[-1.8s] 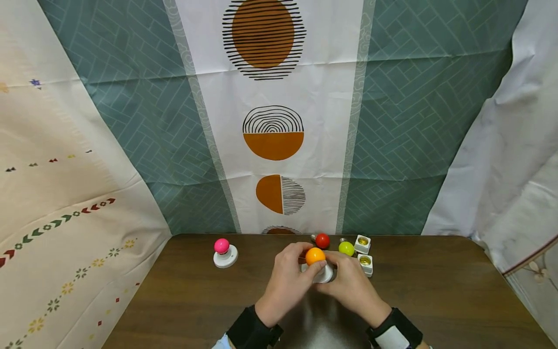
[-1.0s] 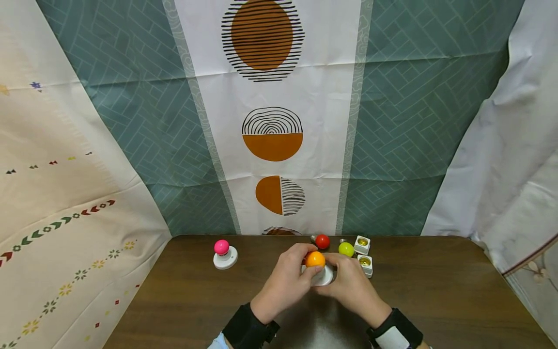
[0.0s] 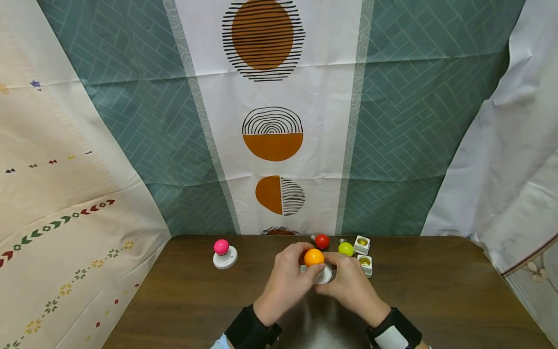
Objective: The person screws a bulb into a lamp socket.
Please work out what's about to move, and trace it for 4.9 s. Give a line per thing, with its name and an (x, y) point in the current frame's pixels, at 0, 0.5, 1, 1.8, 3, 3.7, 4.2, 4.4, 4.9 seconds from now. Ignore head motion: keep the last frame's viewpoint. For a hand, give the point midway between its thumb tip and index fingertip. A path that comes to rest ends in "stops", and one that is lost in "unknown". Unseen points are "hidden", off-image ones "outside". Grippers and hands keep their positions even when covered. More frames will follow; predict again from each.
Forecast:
left hand: (318, 258) (318, 259) (318, 257) (317, 259) (320, 259) (318, 257) (307, 251) (300, 251) (302, 264)

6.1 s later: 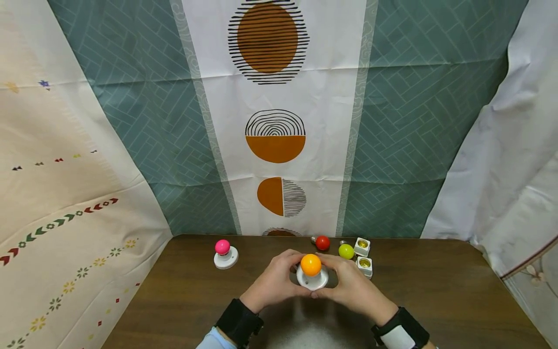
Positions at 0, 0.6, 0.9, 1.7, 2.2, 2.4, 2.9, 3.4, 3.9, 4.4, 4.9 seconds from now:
orange light bulb: (310, 265) (282, 245) (263, 240) (255, 244) stops
round white lamp socket: (312, 278) (285, 258) (267, 252) (258, 255) (256, 256) (256, 256) stops
left hand: (311, 276) (285, 258) (266, 253) (258, 259) (256, 261) (256, 261) (255, 261) (247, 253) (272, 250) (294, 269) (294, 273)

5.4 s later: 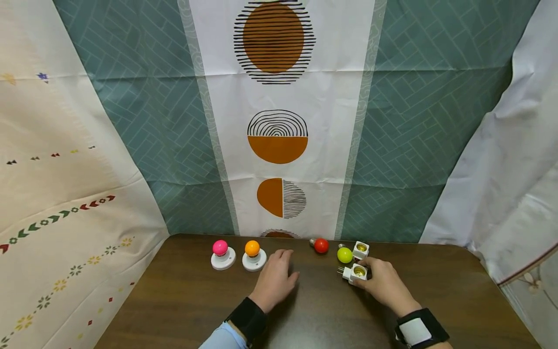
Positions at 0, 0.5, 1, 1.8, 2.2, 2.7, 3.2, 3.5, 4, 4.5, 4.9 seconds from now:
red light bulb: (320, 246) (320, 246) (320, 246) (314, 252) (304, 252) (294, 255) (287, 248) (290, 246) (305, 251) (313, 259) (315, 261)
white plug-in lamp socket: (357, 274) (346, 277) (345, 279) (345, 274) (341, 271) (335, 271) (324, 272) stops
left hand: (293, 264) (312, 254) (321, 251) (311, 254) (305, 252) (297, 255) (290, 247) (295, 245) (308, 252) (317, 260) (319, 263)
right hand: (353, 275) (343, 280) (342, 282) (341, 277) (338, 274) (330, 274) (320, 276) (316, 277) stops

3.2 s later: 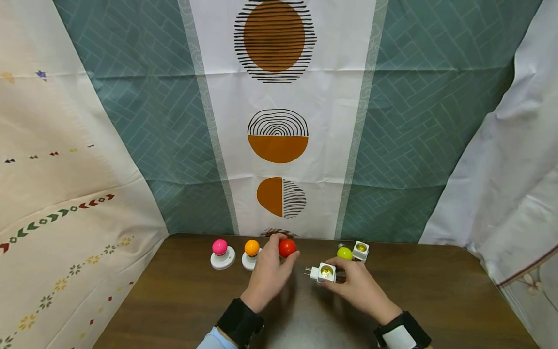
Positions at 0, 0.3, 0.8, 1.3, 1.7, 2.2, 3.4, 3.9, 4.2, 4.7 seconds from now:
red light bulb: (287, 248) (290, 246) (305, 252) (313, 259) (315, 262) stops
left hand: (290, 247) (294, 245) (308, 252) (317, 260) (319, 263) stops

